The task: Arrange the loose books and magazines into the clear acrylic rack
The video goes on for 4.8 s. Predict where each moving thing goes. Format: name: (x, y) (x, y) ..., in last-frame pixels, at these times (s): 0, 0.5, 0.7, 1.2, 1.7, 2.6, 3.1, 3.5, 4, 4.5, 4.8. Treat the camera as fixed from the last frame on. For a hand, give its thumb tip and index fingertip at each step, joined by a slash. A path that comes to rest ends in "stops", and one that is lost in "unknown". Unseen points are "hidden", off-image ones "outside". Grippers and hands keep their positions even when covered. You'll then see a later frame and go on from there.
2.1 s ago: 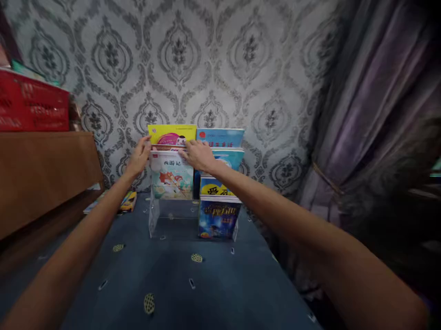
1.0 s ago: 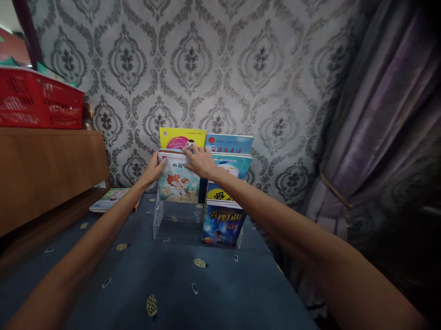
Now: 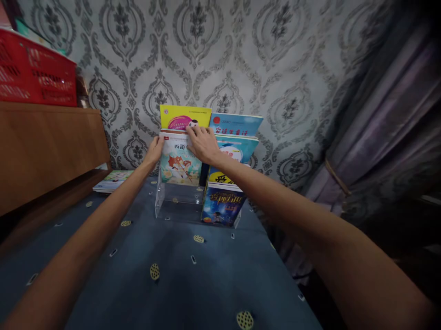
right hand: (190, 144)/(186, 128) (186, 187)/(189, 172) (186, 184)/(187, 171) (185, 184)/(187, 171) (183, 183)/(184, 170) (183, 219)/(177, 210) (183, 227)/(175, 218) stops

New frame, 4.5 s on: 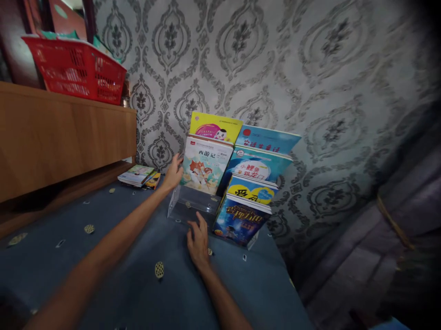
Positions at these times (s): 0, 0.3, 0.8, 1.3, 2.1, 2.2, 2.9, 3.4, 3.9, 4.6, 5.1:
thin green and pale blue booklet: (136, 173) (136, 173) (138, 173) (137, 175) (142, 194) (141, 204) (137, 206) stops
left hand: (180, 169)/(181, 152) (154, 185)/(154, 176) (146, 184)/(140, 180) (137, 186)/(136, 185) (115, 210)/(123, 205) (109, 212)/(119, 208) (142, 198)/(134, 197) (142, 201)/(136, 198) (142, 203)/(137, 199) (143, 183)/(138, 180) (138, 176)/(135, 178)

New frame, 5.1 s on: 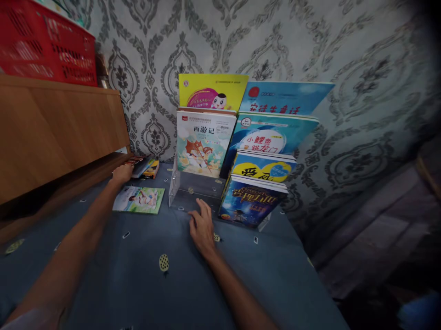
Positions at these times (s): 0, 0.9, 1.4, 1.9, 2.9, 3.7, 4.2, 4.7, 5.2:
red folk culture magazine: (131, 163) (139, 211) (147, 226) (169, 238) (191, 263) (189, 262) (193, 262) stops
left hand: (134, 167)/(131, 169) (152, 230)/(147, 230) (154, 212)/(153, 202) (160, 235)/(149, 236) (178, 264)/(176, 262) (180, 229)/(178, 232) (182, 230)/(185, 227) (181, 230)/(182, 230) (187, 232)/(192, 228)
right hand: (195, 218)/(186, 214) (194, 218)/(186, 215) (194, 218)/(185, 215) (201, 220)/(192, 218) (205, 249)/(196, 241) (200, 261)/(195, 248) (186, 249)/(186, 232) (188, 246)/(190, 229) (196, 242)/(196, 228)

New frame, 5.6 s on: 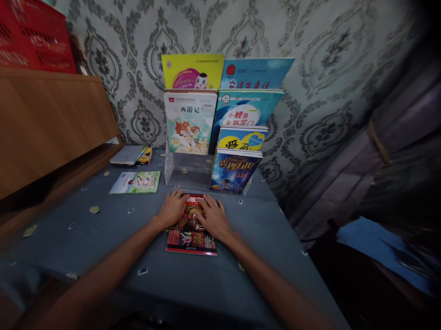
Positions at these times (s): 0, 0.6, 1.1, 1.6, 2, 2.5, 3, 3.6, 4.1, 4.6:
red folk culture magazine: (192, 224) (191, 223) (191, 223) (187, 222) (180, 222) (177, 217) (178, 219) stops
left hand: (184, 202)/(189, 198) (189, 204)/(194, 202) (188, 204)/(194, 201) (187, 203)/(193, 200) (190, 205)/(194, 204) (203, 221)/(198, 217) (203, 217)/(197, 216) (205, 221)/(198, 216) (207, 224)/(211, 215) (186, 208)/(190, 202)
right hand: (196, 211)/(196, 200) (196, 212)/(196, 201) (202, 208)/(201, 199) (204, 206)/(202, 197) (214, 205)/(207, 203) (214, 205)/(208, 204) (218, 201)/(210, 199) (210, 208)/(206, 209) (213, 205)/(209, 211) (206, 213)/(201, 215)

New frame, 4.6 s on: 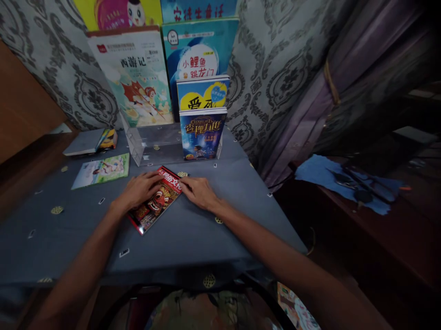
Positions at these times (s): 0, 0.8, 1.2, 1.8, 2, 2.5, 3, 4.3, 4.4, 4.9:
red folk culture magazine: (154, 198) (161, 191) (158, 190) (159, 191) (159, 191) (159, 190) (160, 190) (160, 192) (160, 192) (160, 185)
left hand: (162, 184)/(166, 178) (162, 184)/(162, 179) (166, 219)/(171, 205) (164, 214)/(170, 208) (163, 214)/(170, 207) (164, 218)/(169, 207) (157, 206)/(158, 188) (150, 174)/(150, 171) (151, 174)/(151, 171) (145, 167)/(148, 162)
right hand: (181, 184)/(178, 187) (180, 176)/(174, 173) (179, 180)/(173, 177) (172, 196)/(169, 188) (172, 198)/(169, 187) (168, 218)/(164, 185) (166, 221)/(162, 192) (165, 194)/(168, 177) (167, 192)/(168, 176) (172, 179)/(171, 173)

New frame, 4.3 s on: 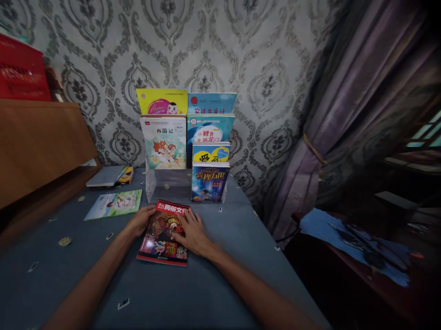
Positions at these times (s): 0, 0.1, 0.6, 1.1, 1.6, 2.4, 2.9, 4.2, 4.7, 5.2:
red folk culture magazine: (166, 232) (166, 231) (169, 224) (164, 205) (165, 204) (167, 208) (167, 208) (164, 186) (157, 172) (162, 163)
left hand: (160, 211)/(160, 208) (161, 212)/(161, 208) (158, 204)/(160, 200) (144, 192)/(153, 193) (145, 195)/(149, 204) (145, 200)/(148, 213) (144, 201)/(147, 213) (151, 187)/(150, 178) (146, 171)/(145, 163) (147, 166)/(146, 158)
right hand: (171, 234)/(175, 216) (173, 233)/(175, 215) (181, 219)/(179, 213) (177, 212)/(171, 207) (181, 215)/(172, 211) (183, 224)/(179, 226) (183, 224)/(178, 226) (177, 189)/(173, 181) (180, 176)/(177, 169) (182, 168)/(181, 166)

